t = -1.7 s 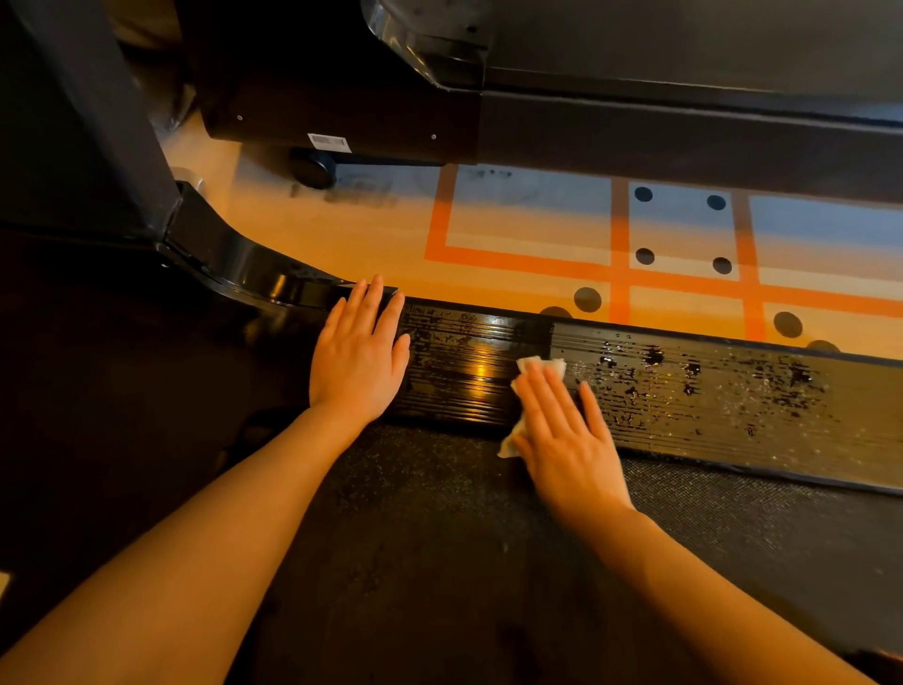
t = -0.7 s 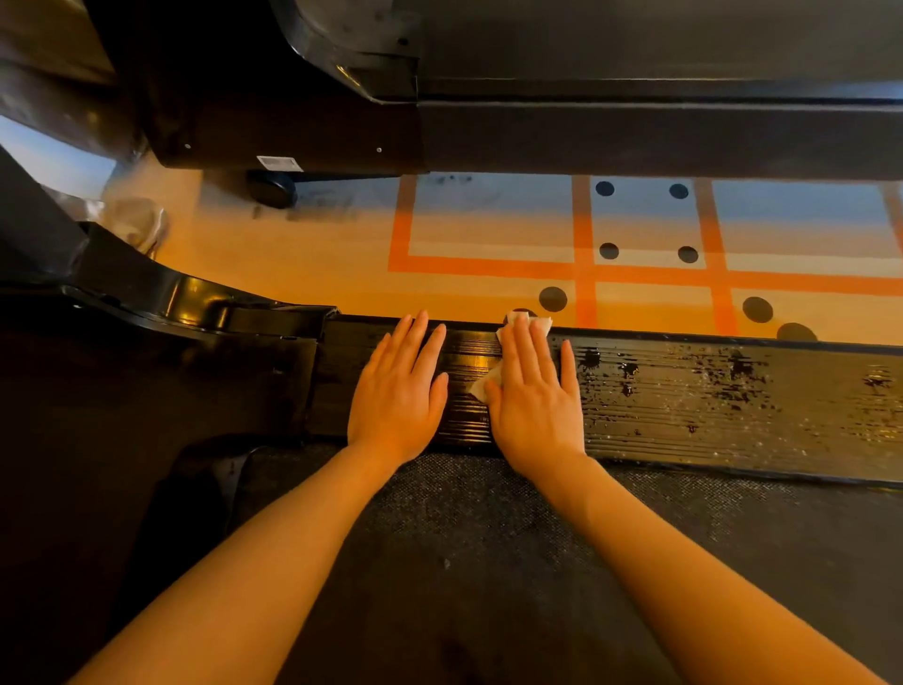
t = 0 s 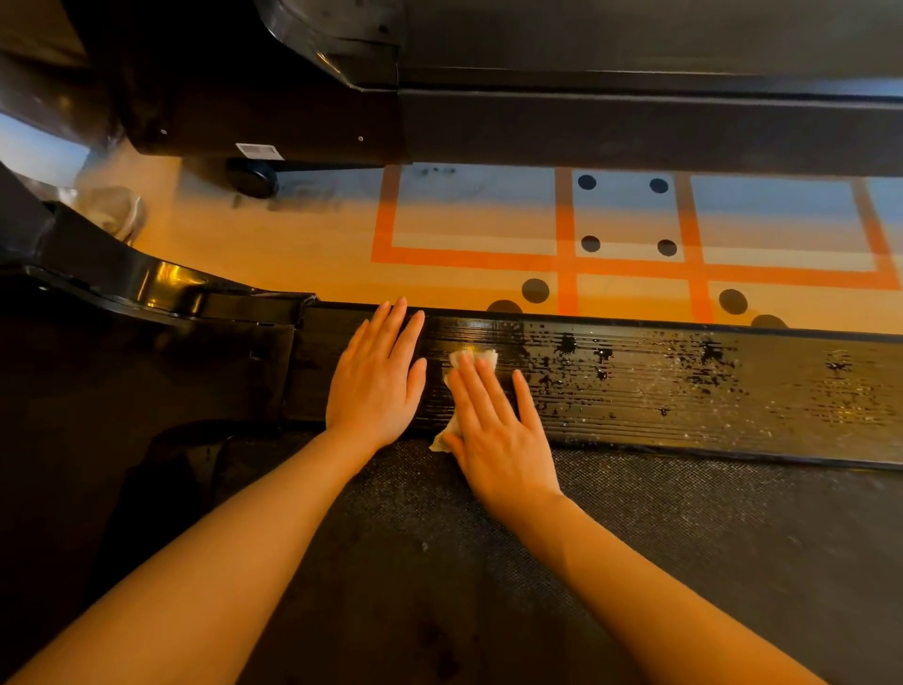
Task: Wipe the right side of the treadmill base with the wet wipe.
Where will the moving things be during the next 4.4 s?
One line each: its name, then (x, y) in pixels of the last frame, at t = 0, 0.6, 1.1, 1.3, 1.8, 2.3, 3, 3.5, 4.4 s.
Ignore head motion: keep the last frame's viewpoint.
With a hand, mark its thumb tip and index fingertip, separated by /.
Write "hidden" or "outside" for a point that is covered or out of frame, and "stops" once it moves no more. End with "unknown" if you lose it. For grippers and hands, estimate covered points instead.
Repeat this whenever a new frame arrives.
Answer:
white wet wipe: (464, 393) (511, 345) (546, 339) (550, 377) (491, 337) (552, 345) (545, 402) (588, 356) (599, 359)
left hand: (419, 357)/(413, 311) (420, 354)/(412, 309) (422, 355)/(412, 310) (422, 356)/(412, 311) (419, 355)/(400, 307) (422, 355)/(403, 309) (421, 357)/(402, 310) (523, 344)/(513, 295) (536, 352)/(519, 311)
right hand: (451, 429)/(460, 371) (483, 365)/(507, 312) (519, 353)/(549, 305) (523, 398)/(551, 351) (471, 341)/(480, 293) (540, 348)/(553, 304) (531, 437)/(539, 379) (566, 380)/(587, 329) (578, 380)/(591, 329)

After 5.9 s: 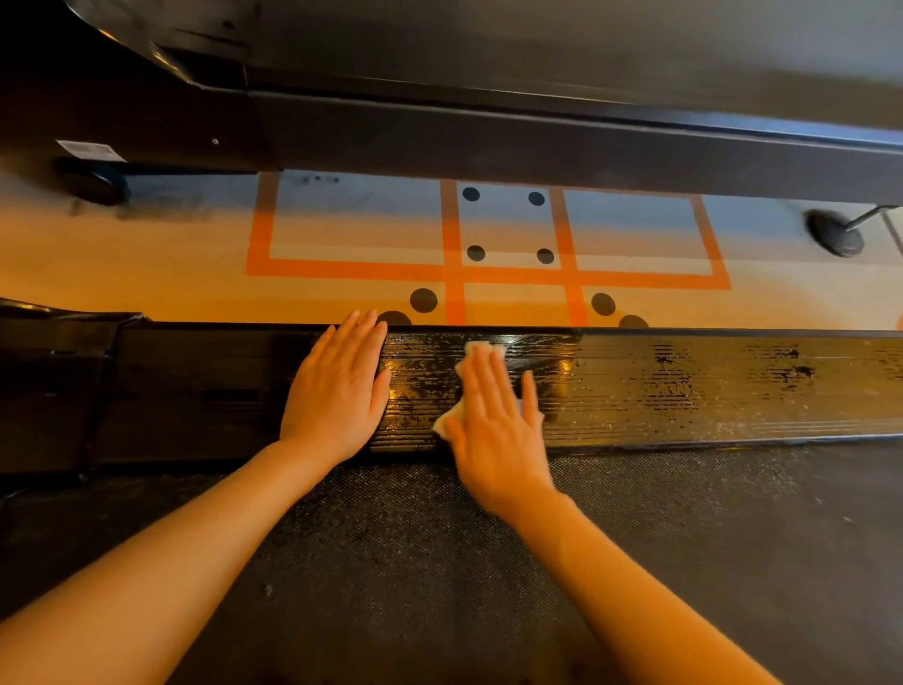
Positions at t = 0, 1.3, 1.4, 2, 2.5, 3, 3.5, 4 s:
white wet wipe: (470, 386) (438, 405) (421, 393) (496, 392) (544, 405) (554, 412) (551, 414) (535, 409)
left hand: (391, 366)/(376, 323) (388, 365)/(377, 317) (388, 366)/(377, 318) (388, 364)/(377, 315) (388, 365)/(378, 317) (433, 384)/(432, 320) (471, 404)/(465, 345) (490, 401)/(451, 357)
right hand: (450, 411)/(471, 354) (416, 442)/(434, 379) (398, 433)/(418, 368) (465, 424)/(491, 359) (521, 441)/(534, 380) (554, 433)/(560, 367) (551, 427)/(546, 361) (521, 445)/(526, 381)

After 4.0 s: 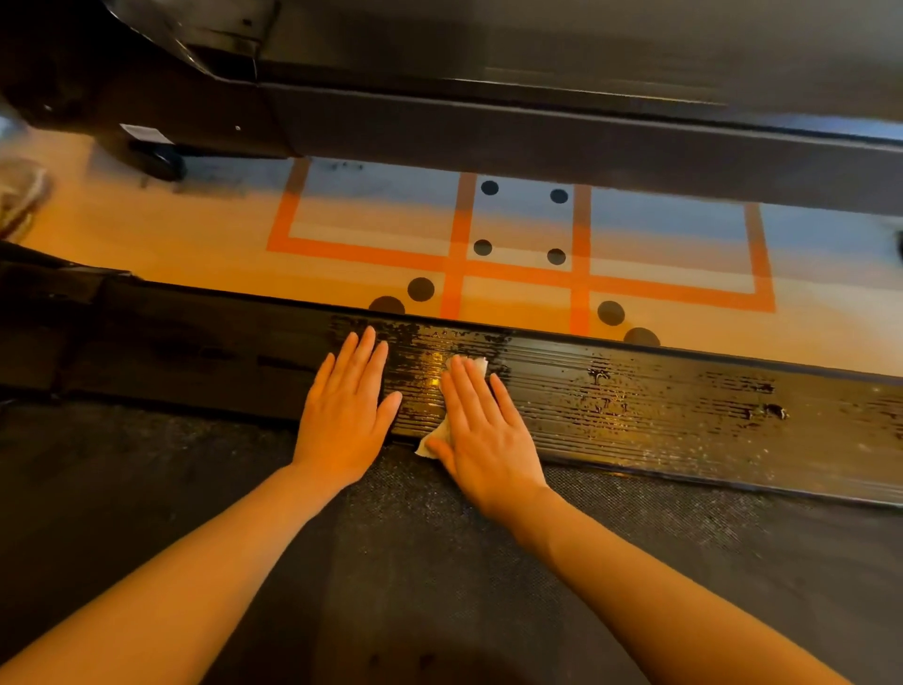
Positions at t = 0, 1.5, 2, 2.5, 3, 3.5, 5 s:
white wet wipe: (454, 404) (531, 365) (495, 417) (565, 417) (589, 435) (598, 412) (632, 428)
left hand: (396, 387)/(378, 341) (410, 393)/(377, 346) (408, 395)/(377, 348) (483, 394)/(462, 342) (515, 391)/(500, 339) stops
right hand: (432, 437)/(451, 375) (519, 367)/(533, 330) (475, 443)/(491, 390) (539, 442)/(556, 384) (565, 459)/(584, 407) (579, 426)/(609, 381) (608, 441)/(641, 396)

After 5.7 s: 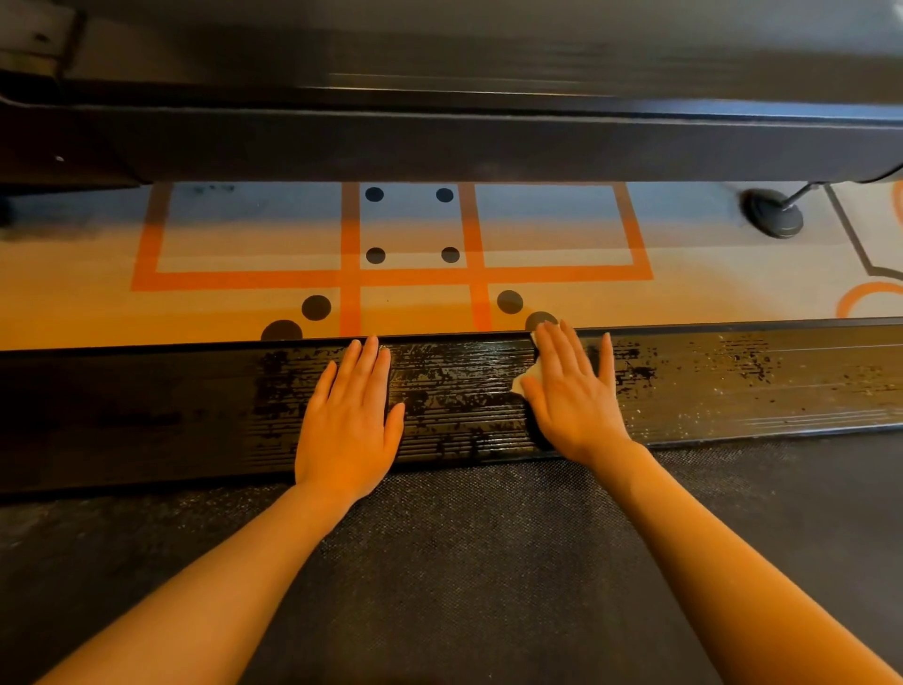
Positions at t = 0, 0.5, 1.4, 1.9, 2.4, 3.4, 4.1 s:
white wet wipe: (538, 366) (458, 426) (510, 423) (542, 372) (557, 411) (570, 380) (583, 383)
left hand: (399, 397)/(377, 350) (397, 399)/(377, 351) (395, 396)/(377, 350) (478, 387)/(465, 335) (482, 393)/(465, 339) stops
right hand: (526, 372)/(539, 326) (443, 455)/(452, 394) (497, 446)/(514, 391) (521, 375)/(554, 326) (540, 421)/(570, 365) (557, 383)/(590, 340) (566, 391)/(593, 346)

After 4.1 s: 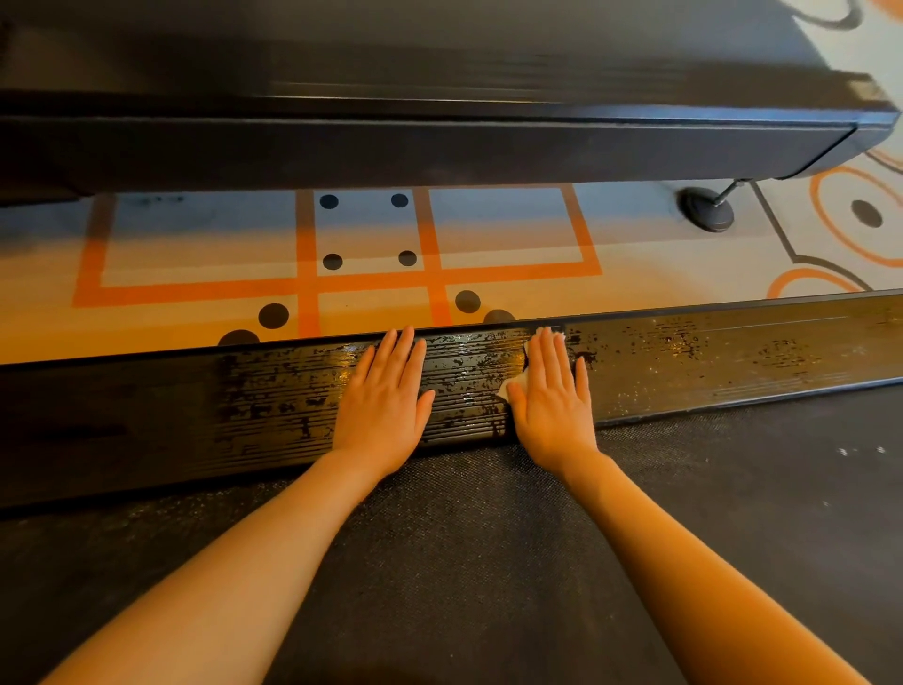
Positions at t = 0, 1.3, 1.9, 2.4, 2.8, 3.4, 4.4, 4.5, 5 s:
white wet wipe: (529, 370) (528, 389) (533, 386) (547, 391) (546, 383) (475, 392) (581, 399) (579, 397) (588, 367)
left hand: (433, 385)/(417, 334) (422, 377)/(411, 329) (441, 401)/(415, 366) (453, 381)/(415, 350) (447, 391)/(420, 356) (435, 400)/(416, 364) (507, 369)/(472, 332) stops
right hand: (513, 378)/(537, 335) (545, 398)/(548, 347) (543, 419)/(518, 391) (568, 414)/(533, 384) (558, 418)/(529, 380) (484, 435)/(468, 386) (582, 436)/(567, 390) (583, 431)/(565, 389) (585, 392)/(573, 350)

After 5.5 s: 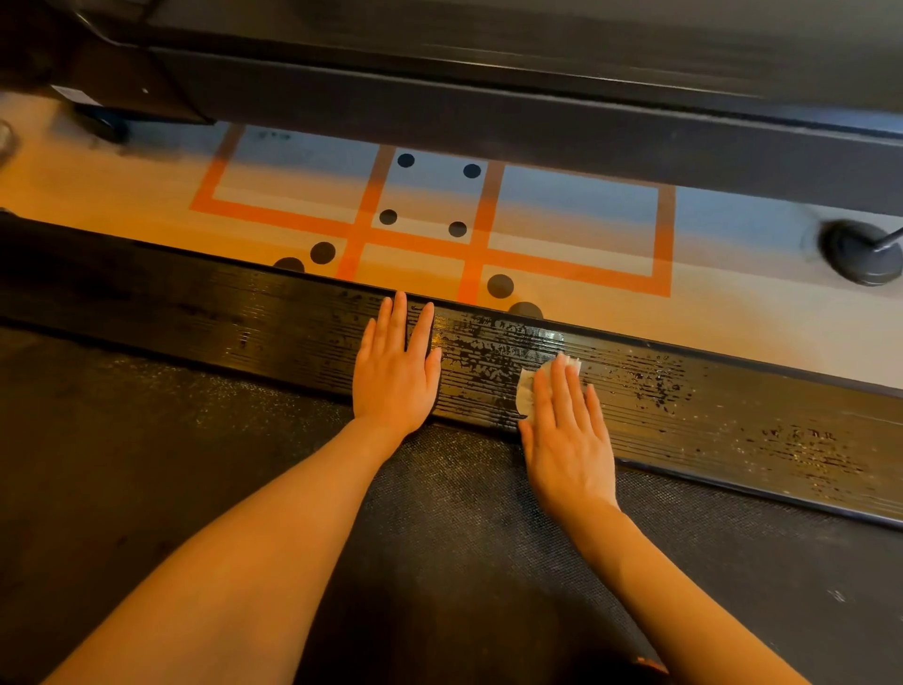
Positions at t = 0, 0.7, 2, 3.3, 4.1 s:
white wet wipe: (545, 387) (539, 396) (523, 392) (605, 366) (623, 377)
left hand: (435, 349)/(422, 304) (436, 347)/(419, 304) (431, 351)/(418, 307) (541, 361)/(529, 312) (537, 372)/(525, 325)
right hand: (527, 415)/(550, 372) (525, 431)/(538, 382) (509, 428)/(523, 375) (588, 383)/(608, 332) (602, 393)/(630, 349)

